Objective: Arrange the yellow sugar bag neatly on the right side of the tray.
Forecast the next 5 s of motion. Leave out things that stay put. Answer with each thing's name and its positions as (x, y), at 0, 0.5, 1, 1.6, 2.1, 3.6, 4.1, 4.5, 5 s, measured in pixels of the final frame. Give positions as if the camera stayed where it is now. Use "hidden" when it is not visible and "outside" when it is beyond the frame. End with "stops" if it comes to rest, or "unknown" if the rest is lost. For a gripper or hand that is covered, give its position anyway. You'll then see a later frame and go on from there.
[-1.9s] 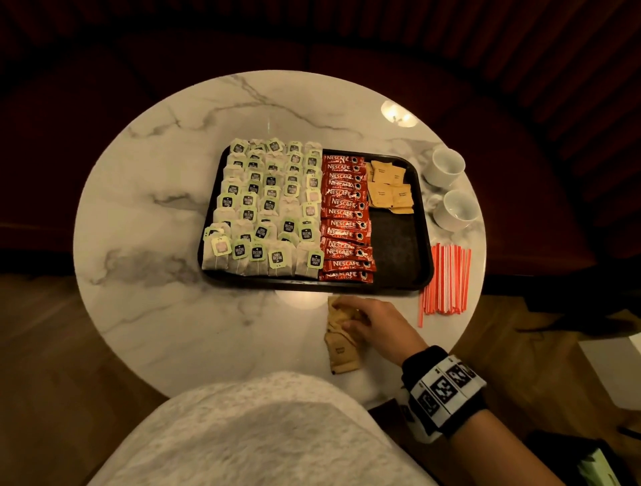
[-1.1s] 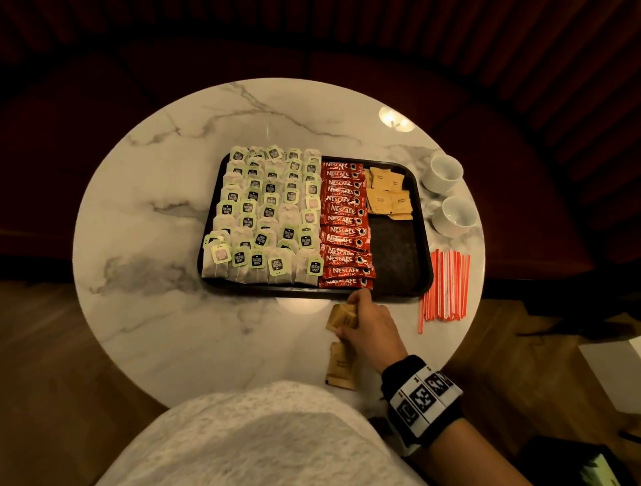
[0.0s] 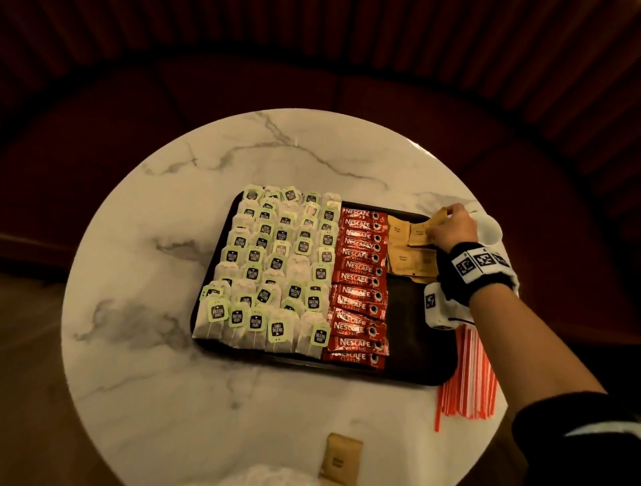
yellow sugar packet: (340, 460) (340, 460) (340, 460) (340, 460) (340, 460) hidden hidden hidden (425, 261)

